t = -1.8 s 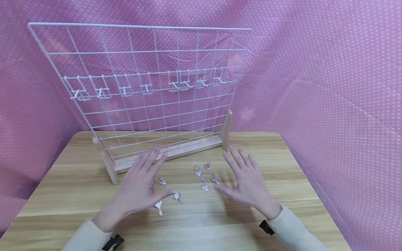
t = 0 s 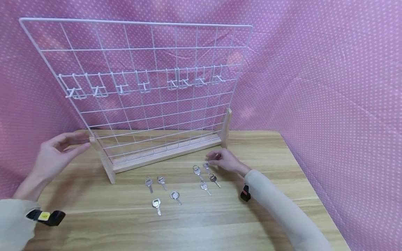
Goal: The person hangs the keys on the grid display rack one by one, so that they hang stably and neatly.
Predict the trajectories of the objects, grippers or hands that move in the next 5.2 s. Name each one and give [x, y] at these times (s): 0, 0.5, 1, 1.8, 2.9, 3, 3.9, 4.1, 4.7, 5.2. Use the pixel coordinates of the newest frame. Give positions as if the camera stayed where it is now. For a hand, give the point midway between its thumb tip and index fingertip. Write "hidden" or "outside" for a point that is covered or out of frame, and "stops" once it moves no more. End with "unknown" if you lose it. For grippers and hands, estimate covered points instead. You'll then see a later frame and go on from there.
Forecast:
silver key with ring: [206, 167] [206, 166] [208, 168] [219, 148] [225, 94] [226, 95] [219, 90] stops
right hand: [205, 160] [204, 162] [206, 162] [219, 142] [223, 84] [223, 82] [224, 100] [225, 116] [215, 161] [209, 173]

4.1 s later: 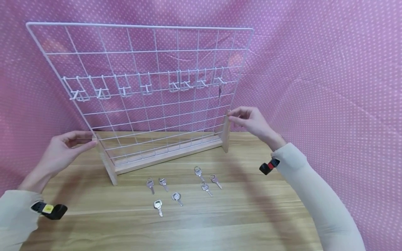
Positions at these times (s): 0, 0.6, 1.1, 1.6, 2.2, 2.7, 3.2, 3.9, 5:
silver key with ring: [215, 181] [215, 181] [215, 181] [215, 182] [216, 184] [216, 186] [212, 169] [208, 121] [205, 97]
right hand: [226, 117] [216, 162] [211, 174] [209, 178] [210, 179] [211, 179] [211, 163] [208, 112] [204, 89]

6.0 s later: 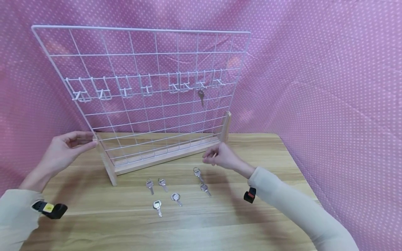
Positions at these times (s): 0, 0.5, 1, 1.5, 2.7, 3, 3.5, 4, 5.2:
silver key with ring: [205, 188] [205, 188] [204, 189] [204, 189] [202, 153] [195, 133] [194, 104] [190, 99] [189, 96]
right hand: [201, 160] [201, 182] [199, 187] [200, 187] [202, 149] [197, 125] [193, 97] [190, 92] [193, 155]

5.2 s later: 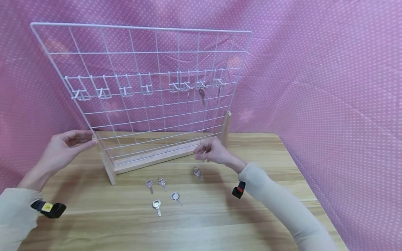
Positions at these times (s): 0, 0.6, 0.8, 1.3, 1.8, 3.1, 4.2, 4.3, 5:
silver key with ring: [197, 173] [197, 173] [198, 173] [197, 173] [198, 177] [198, 151] [183, 103] [182, 103] [178, 103]
right hand: [193, 155] [192, 168] [191, 169] [192, 170] [195, 171] [199, 143] [180, 92] [179, 92] [177, 93]

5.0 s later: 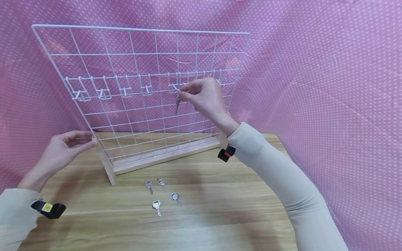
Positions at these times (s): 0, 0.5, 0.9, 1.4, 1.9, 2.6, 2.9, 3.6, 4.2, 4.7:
silver key with ring: [149, 185] [149, 185] [149, 185] [149, 185] [149, 185] [149, 185] [149, 185] [149, 186] [145, 189] [146, 177]
left hand: [92, 139] [92, 139] [92, 139] [92, 138] [92, 139] [116, 174] [132, 179] [145, 181] [144, 183] [142, 170]
right hand: [176, 94] [186, 107] [212, 118] [228, 114] stops

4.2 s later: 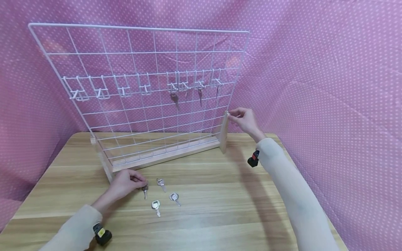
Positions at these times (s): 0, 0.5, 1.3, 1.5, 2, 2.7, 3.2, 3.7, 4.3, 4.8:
silver key with ring: [144, 190] [146, 177] [144, 127] [145, 115] [147, 101] stops
left hand: [143, 183] [141, 170] [139, 120] [140, 108] [142, 92] [144, 92] [143, 109] [150, 158] [153, 178] [156, 180]

